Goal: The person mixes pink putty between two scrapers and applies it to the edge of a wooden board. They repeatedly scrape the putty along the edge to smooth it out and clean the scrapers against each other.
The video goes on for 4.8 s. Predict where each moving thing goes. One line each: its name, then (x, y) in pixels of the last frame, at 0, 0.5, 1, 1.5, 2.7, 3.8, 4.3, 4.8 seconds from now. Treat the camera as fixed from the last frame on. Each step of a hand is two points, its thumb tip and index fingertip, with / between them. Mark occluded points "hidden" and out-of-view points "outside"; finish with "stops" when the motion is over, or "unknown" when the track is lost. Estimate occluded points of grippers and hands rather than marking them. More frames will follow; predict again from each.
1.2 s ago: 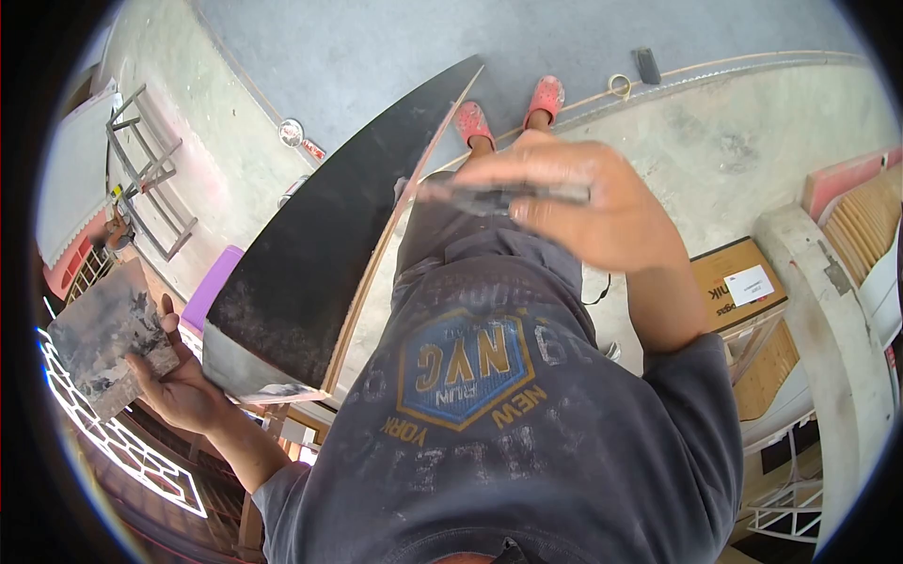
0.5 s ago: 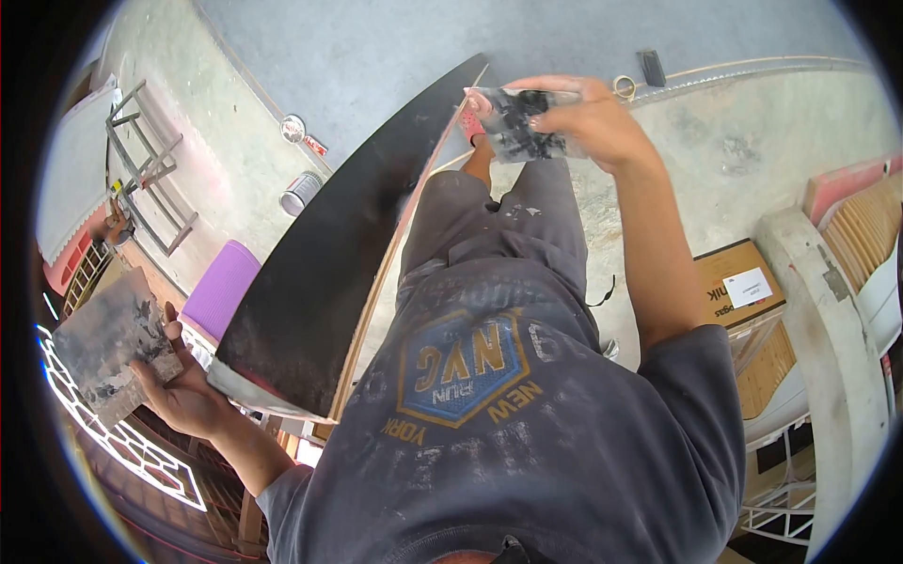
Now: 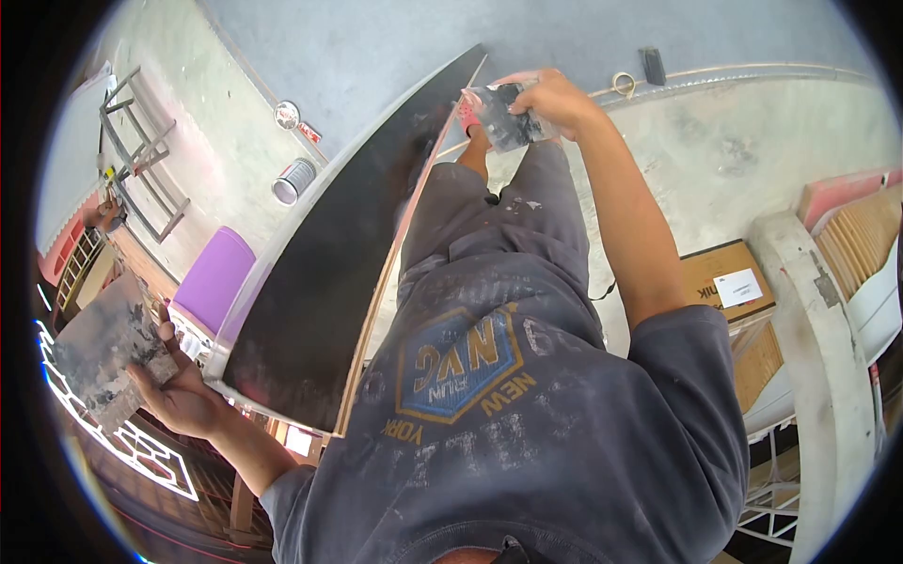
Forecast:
large metal scraper: (113, 350) (104, 404) (191, 497) (280, 491) (387, 431) (426, 434) (456, 427) (413, 414)
small metal scraper: (511, 116) (597, 105) (600, 94) (624, 127) (467, 394) (463, 438) (444, 442) (447, 429)
left hand: (134, 366)/(130, 323) (124, 414)/(109, 374) (219, 508)/(192, 472) (316, 500)/(276, 471) (413, 429)/(402, 427) (454, 441)/(455, 427) (455, 434)/(455, 419) (441, 422)/(442, 409)
right hand: (518, 110)/(498, 90) (609, 91)/(592, 67) (615, 75)/(599, 45) (655, 118)/(648, 80) (469, 402)/(460, 387) (452, 446)/(446, 432) (437, 456)/(429, 443) (433, 439)/(426, 426)

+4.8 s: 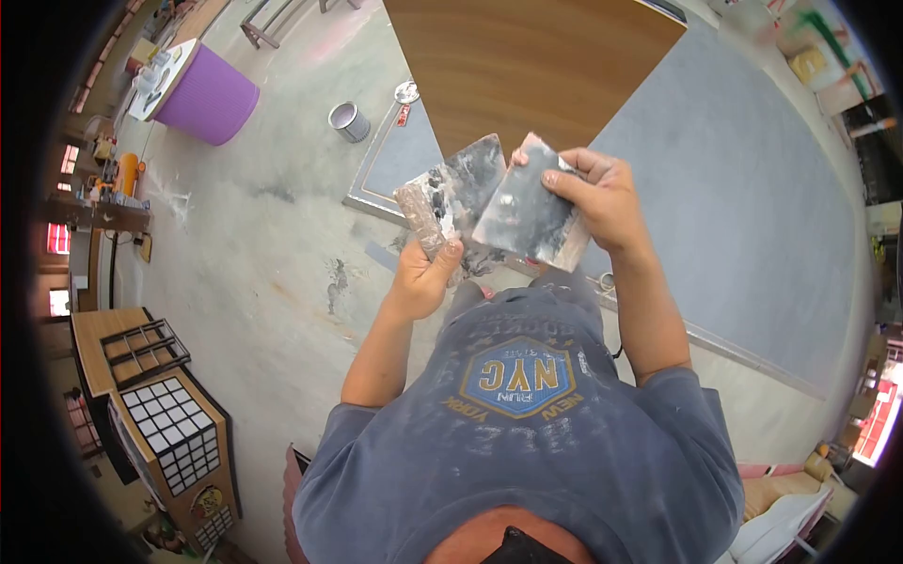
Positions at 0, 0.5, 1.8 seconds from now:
large metal scraper: (451, 197) (395, 173) (439, 276)
small metal scraper: (535, 206) (498, 221) (445, 211)
left hand: (456, 245)/(471, 237) (405, 214)/(423, 210) (427, 227)/(459, 228)
right hand: (553, 171)/(547, 165) (519, 190)/(513, 189) (472, 176)/(462, 178)

